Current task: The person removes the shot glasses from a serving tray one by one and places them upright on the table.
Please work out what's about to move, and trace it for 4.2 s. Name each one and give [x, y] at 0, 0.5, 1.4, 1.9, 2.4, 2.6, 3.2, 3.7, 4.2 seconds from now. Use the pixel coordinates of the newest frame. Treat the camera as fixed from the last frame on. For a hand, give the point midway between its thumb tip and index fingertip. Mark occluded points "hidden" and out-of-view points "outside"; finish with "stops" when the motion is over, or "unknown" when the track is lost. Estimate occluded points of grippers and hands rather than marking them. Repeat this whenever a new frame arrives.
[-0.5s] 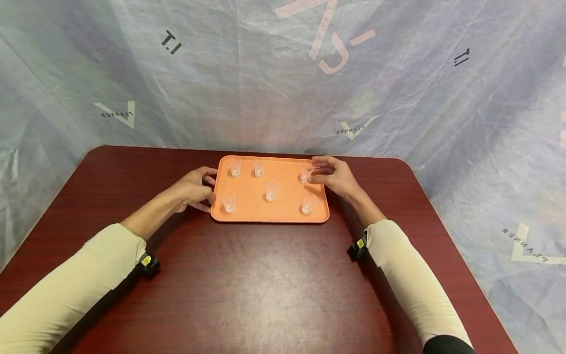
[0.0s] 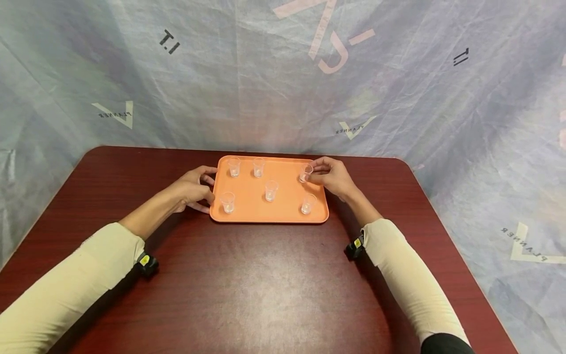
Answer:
clear shot glass: [305, 174] [310, 175] [349, 167] [351, 163] stops
right hand: [308, 173] [315, 169] [355, 161] [355, 159] [359, 160] [360, 163] [354, 174] [330, 184] [309, 200]

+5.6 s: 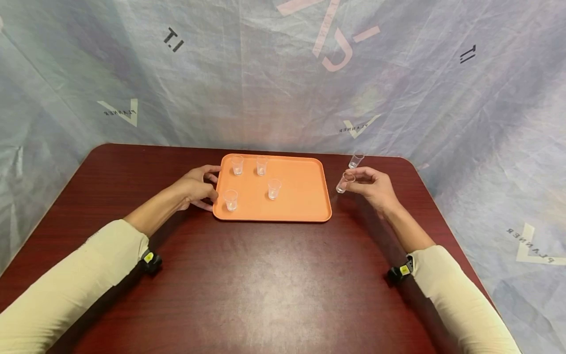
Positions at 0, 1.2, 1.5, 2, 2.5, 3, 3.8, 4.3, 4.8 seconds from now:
clear shot glass: [345, 183] [372, 165] stops
right hand: [346, 179] [374, 159] [374, 157] [379, 160] [380, 168] [353, 170] [304, 175] [279, 185] [272, 187]

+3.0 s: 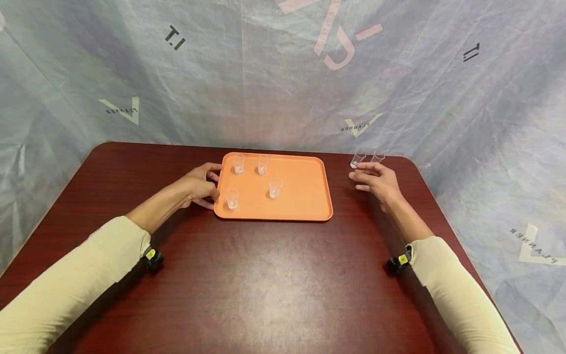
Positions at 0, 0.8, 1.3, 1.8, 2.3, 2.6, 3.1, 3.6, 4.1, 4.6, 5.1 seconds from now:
clear shot glass: [275, 189] [275, 189] [275, 189] [275, 188] [279, 190] [289, 191] [317, 185] [345, 183] [367, 181] [386, 175] [389, 168]
right hand: [355, 170] [305, 174] [280, 184] [273, 187] [277, 187] [288, 188] [317, 180] [348, 177] [370, 174] [389, 169] [391, 163]

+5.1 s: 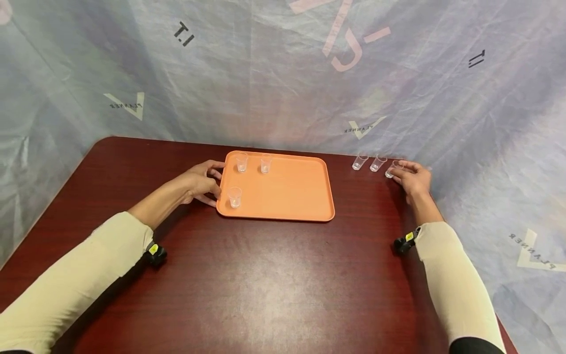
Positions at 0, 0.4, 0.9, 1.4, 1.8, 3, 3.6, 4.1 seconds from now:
right hand: [394, 166] [395, 164] [400, 169] [391, 177] [365, 178] [287, 193] [256, 198] [239, 198]

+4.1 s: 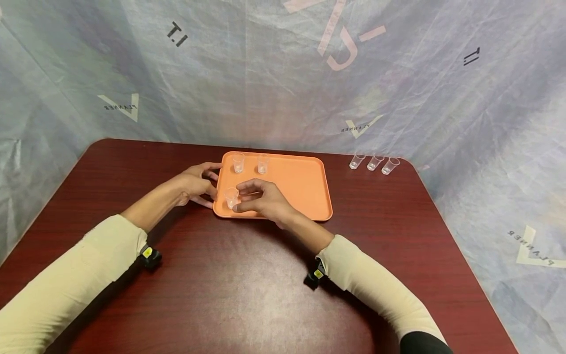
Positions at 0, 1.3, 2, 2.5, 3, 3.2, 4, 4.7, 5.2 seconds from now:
clear shot glass: [232, 199] [246, 199] [275, 197] [308, 191] [337, 178] [345, 177] [340, 169] [336, 162] [337, 161]
right hand: [236, 199] [243, 198] [274, 193] [309, 186] [341, 174] [349, 172] [342, 164] [337, 158] [337, 161]

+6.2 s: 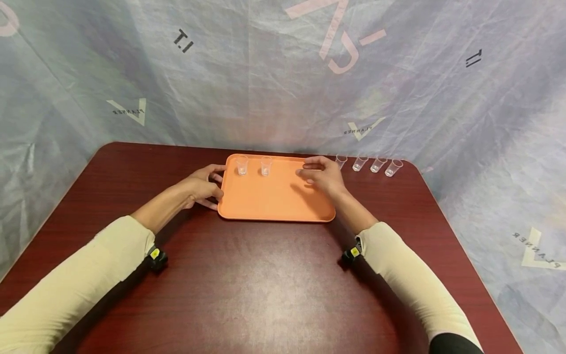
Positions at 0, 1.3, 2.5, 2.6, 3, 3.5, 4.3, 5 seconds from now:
clear shot glass: [265, 167] [270, 171] [316, 191] [324, 188] [346, 183] [358, 181] stops
right hand: [301, 167] [269, 165] [319, 181] [326, 182] [348, 178] [361, 177] [367, 184] [328, 185]

